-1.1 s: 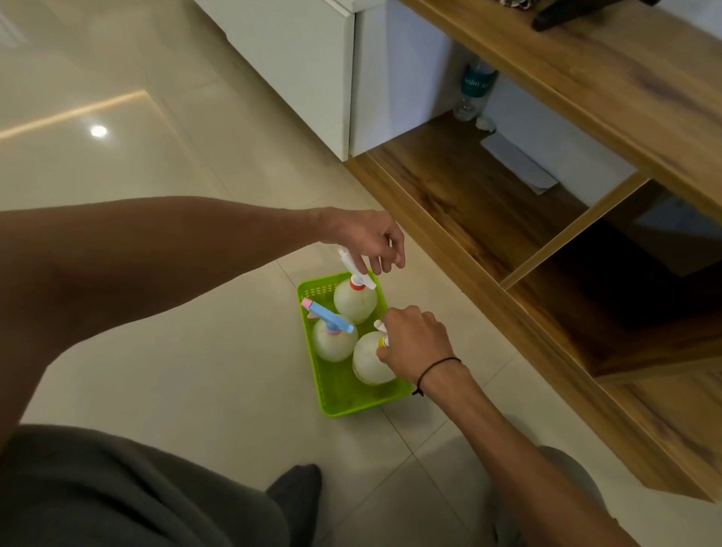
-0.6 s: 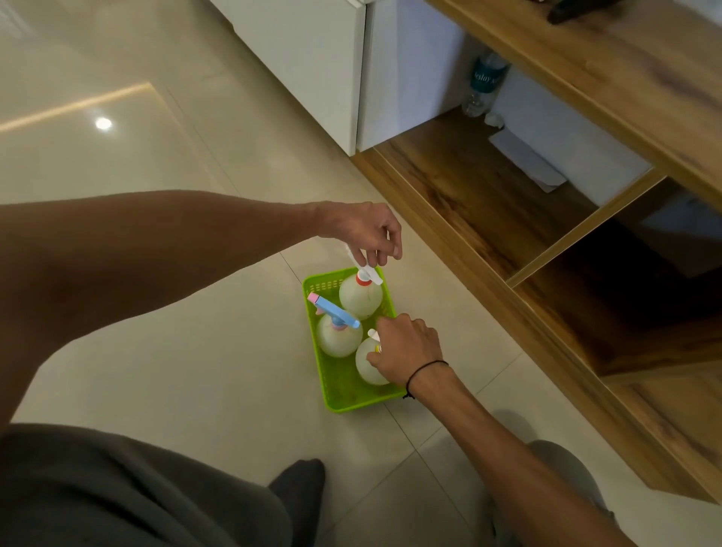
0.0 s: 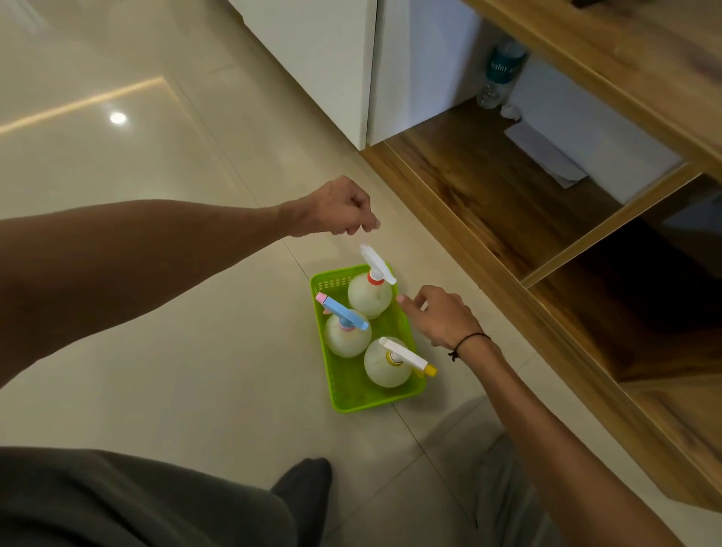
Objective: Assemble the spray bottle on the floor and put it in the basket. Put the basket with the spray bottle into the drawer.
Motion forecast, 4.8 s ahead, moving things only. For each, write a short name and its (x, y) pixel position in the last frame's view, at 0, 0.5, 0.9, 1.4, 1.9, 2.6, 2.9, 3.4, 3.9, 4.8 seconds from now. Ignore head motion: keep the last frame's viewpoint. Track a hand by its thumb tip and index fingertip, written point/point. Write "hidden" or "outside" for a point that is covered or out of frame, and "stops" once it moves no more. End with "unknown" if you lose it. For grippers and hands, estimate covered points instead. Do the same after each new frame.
green plastic basket: (368, 339) (368, 339) (370, 337) (373, 313) (381, 227) outside outside outside outside outside
spray bottle with white and yellow trigger: (390, 361) (390, 361) (390, 360) (396, 341) (433, 272) outside outside outside outside outside
white drawer: (314, 56) (314, 56) (314, 56) (314, 56) (314, 56) (314, 56) (314, 56) (314, 56) (314, 56) (297, 53)
left hand: (374, 226)/(362, 233) (318, 258)/(311, 268) (321, 280)/(323, 290) (324, 271)/(324, 268) (292, 194)/(294, 188) outside outside outside outside outside
right hand: (397, 296)/(416, 312) (389, 318)/(404, 313) (399, 318)/(400, 310) (406, 296)/(409, 294) (434, 214)/(436, 205) outside outside outside outside outside

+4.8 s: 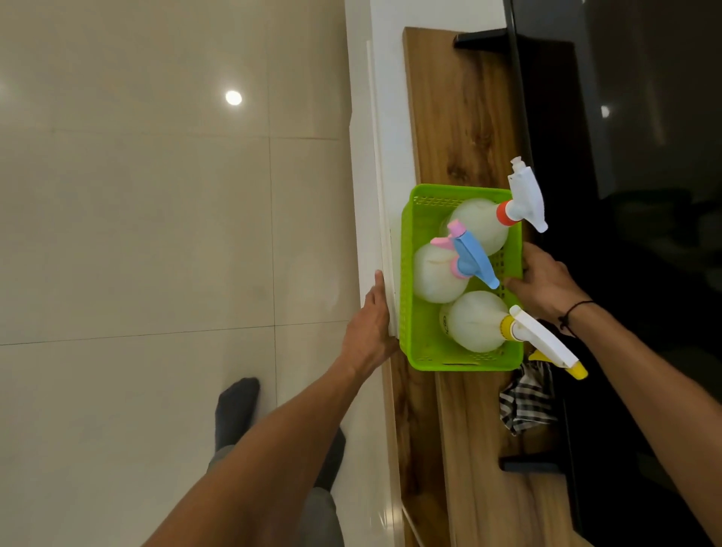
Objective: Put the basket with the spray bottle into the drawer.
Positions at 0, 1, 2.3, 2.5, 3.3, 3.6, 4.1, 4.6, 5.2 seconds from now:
green plastic basket: (463, 279) (416, 287) (308, 246) (299, 240) (276, 231) (281, 233) (289, 233) stops
spray bottle with white and yellow trigger: (487, 323) (438, 327) (337, 287) (327, 279) (296, 261) (299, 264) stops
white drawer: (373, 192) (349, 194) (322, 201) (319, 199) (318, 202) (315, 203) (311, 199) (316, 197) (331, 192)
left hand: (416, 341)/(377, 271) (338, 343)/(316, 277) (247, 346)/(222, 284) (231, 348)/(213, 286) (222, 342)/(194, 285) (224, 343)/(196, 285) (218, 344)/(195, 287) (227, 359)/(208, 291) (257, 356)/(250, 287)
right hand: (506, 281)/(502, 259) (463, 285)/(456, 264) (366, 245)/(362, 235) (357, 239)/(352, 228) (319, 234)/(320, 225) (323, 237)/(326, 229) (335, 250)/(336, 245) (343, 289)/(337, 293) (339, 345)/(337, 361)

